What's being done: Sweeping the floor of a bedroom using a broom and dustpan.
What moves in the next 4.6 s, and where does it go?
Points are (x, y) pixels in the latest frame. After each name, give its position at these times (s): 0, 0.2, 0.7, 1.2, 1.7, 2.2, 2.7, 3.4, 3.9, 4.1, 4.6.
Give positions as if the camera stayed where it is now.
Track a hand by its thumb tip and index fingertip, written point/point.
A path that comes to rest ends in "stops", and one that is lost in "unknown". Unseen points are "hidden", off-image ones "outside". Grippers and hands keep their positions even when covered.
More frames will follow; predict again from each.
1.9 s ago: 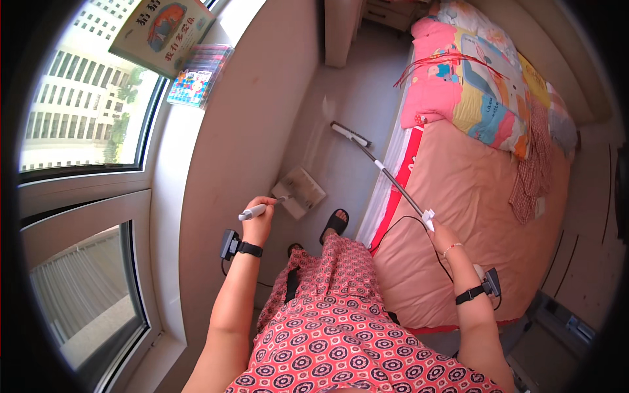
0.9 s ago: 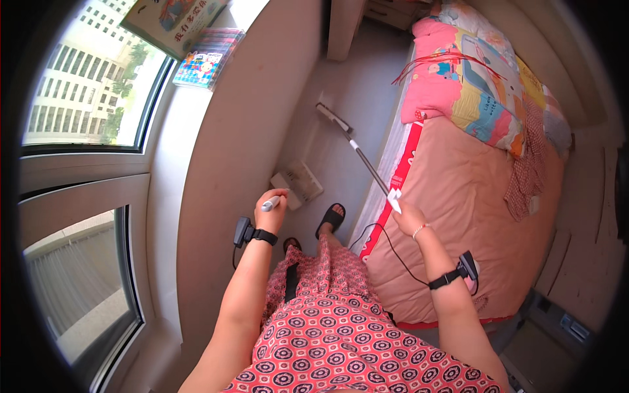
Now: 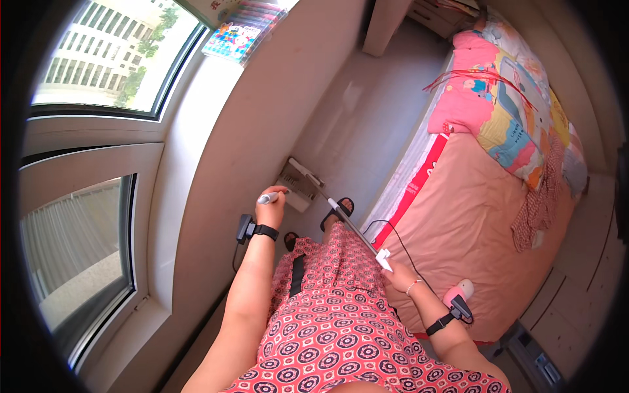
long-handled broom: (333, 203) (369, 174) (388, 143) (300, 257) (341, 194) (300, 238) (295, 288) (279, 279) (263, 329) (260, 318) (256, 336)
white long-handled dustpan: (295, 189) (295, 190) (272, 221) (227, 258) (241, 289) (239, 296) (231, 315) (234, 343) (230, 351) (230, 353) (234, 341)
left hand: (281, 193)/(283, 191) (274, 200)/(276, 198) (262, 233)/(265, 231) (263, 237)/(265, 234) (248, 286)/(250, 282) (232, 297)/(233, 293) (228, 304)/(229, 301) (223, 336)/(223, 334) (223, 334)/(223, 331) (226, 335)/(226, 332) (230, 334)/(224, 331)
right hand: (384, 270)/(385, 261) (414, 250)/(416, 242) (385, 206)/(388, 202) (325, 324)/(331, 317) (357, 256)/(364, 247) (335, 295)/(340, 285) (355, 331)/(357, 322) (314, 314)/(317, 307) (314, 354)/(314, 346) (309, 344)/(310, 338) (299, 358)/(297, 350)

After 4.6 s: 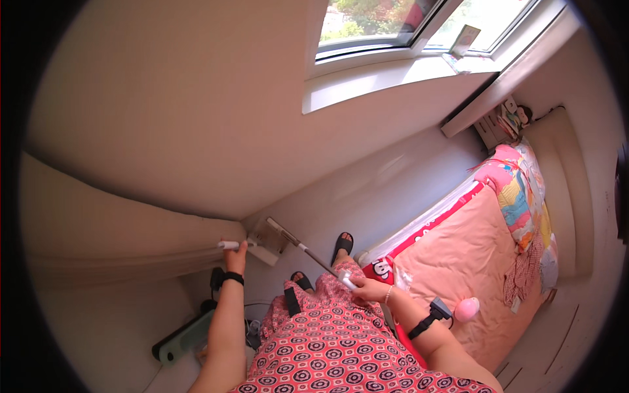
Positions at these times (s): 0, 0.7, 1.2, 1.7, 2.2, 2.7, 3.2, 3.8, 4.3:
long-handled broom: (304, 248) (325, 193) (393, 114) (452, 69) (443, 79) (438, 73) (438, 66) (442, 54) (446, 112)
hinged window sash: (374, 25) (374, 25) (374, 25) outside outside outside outside outside outside
left hand: (243, 243)/(231, 238) (352, 205)/(352, 200) (399, 122)/(397, 117) (453, 71)/(454, 67) (448, 48)/(445, 46) (437, 35)/(435, 33) (438, 36)/(435, 34) (446, 59)/(445, 59) (446, 118)/(449, 108)
right hand: (350, 293)/(345, 287) (374, 139)/(365, 132) outside unknown

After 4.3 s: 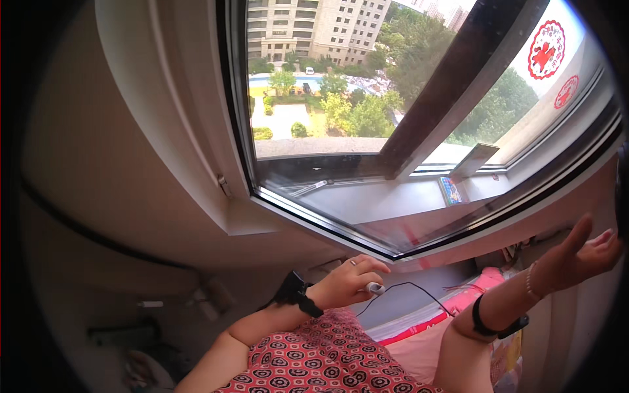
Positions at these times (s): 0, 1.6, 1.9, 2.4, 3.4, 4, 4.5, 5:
long-handled broom: (374, 288) (218, 367) (225, 372) (261, 375) (276, 358) (269, 363) (313, 337) (339, 320)
white long-handled dustpan: (211, 297) (211, 297) (211, 297) (211, 297) (211, 297) (211, 297) (228, 299) (227, 298)
hinged window sash: (403, 118) (397, 327) (375, 265) (116, 138) (137, 233) stops
left hand: (372, 293)/(379, 286) (228, 374)/(230, 367) (233, 379)/(236, 372) (218, 383)/(220, 374) (232, 391)/(234, 380) outside/(259, 387) (185, 349)/(181, 341) (161, 309)/(157, 300)

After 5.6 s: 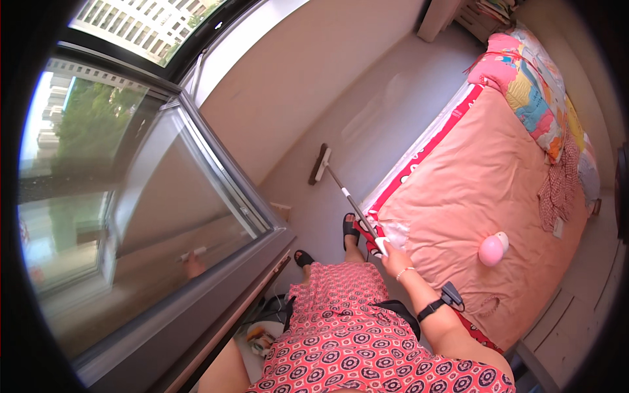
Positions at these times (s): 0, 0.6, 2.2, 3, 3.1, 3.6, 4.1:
long-handled broom: (346, 193) (403, 119) (328, 276) (345, 237) (342, 242) (367, 326) (356, 348)
white long-handled dustpan: (280, 211) (284, 212) (277, 299) (314, 332) (319, 340) (337, 358) (341, 383)
left hand: (196, 250)/(188, 243) (235, 282)/(233, 272) (257, 299)/(258, 296) (292, 357)/(291, 352) (302, 364)/(301, 359) (328, 363)/(326, 361) (341, 390)/(339, 388)
right hand: (383, 255)/(388, 242) (420, 166)/(423, 168) (358, 324)/(363, 319) (362, 276)/(367, 267) (365, 273)/(368, 266) (422, 337)/(421, 329) (418, 353)/(413, 346)

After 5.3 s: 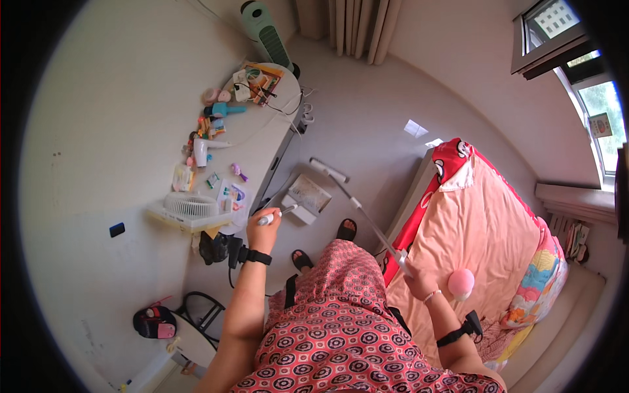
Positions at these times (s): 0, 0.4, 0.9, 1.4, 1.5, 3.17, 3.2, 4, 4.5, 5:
long-handled broom: (357, 204) (365, 151) (347, 228) (321, 172) (310, 172) (383, 186) (375, 194) (296, 292) (385, 217) (381, 207)
white long-handled dustpan: (305, 199) (297, 215) (298, 223) (313, 222) (316, 222) (264, 266) (260, 268) (236, 285) (256, 299) (265, 297)
left hand: (277, 213)/(276, 211) (260, 243)/(259, 240) (261, 247)/(260, 244) (283, 260)/(282, 256) (284, 264)/(283, 261) (224, 303)/(224, 300) (221, 303)/(221, 301) (217, 294)/(216, 291) (223, 332)/(223, 330) (230, 343)/(230, 341)
right hand: (405, 273)/(407, 257) (390, 213)/(392, 200) (404, 285)/(401, 269) (386, 215)/(378, 201) (376, 207)/(365, 195) (387, 242)/(390, 239) (380, 250)/(383, 246) (335, 358)/(339, 346) (377, 264)/(384, 258) (372, 252)/(377, 248)

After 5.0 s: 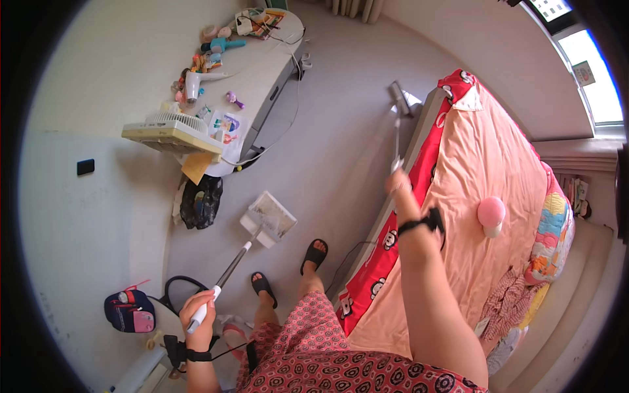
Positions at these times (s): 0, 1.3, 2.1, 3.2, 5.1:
long-handled broom: (397, 126) (241, 239) (326, 250) (333, 269) (192, 322)
white long-handled dustpan: (266, 221) (196, 287) (174, 306) (205, 328) (167, 354)
left hand: (210, 303)/(210, 298) (166, 307)/(166, 304) (158, 308)/(158, 304) (173, 335)/(174, 331) (182, 379)/(180, 374)
right hand: (392, 180)/(395, 177) (304, 285)/(302, 270) (335, 303)/(339, 297) (350, 325)/(352, 320) (252, 375)/(253, 366)

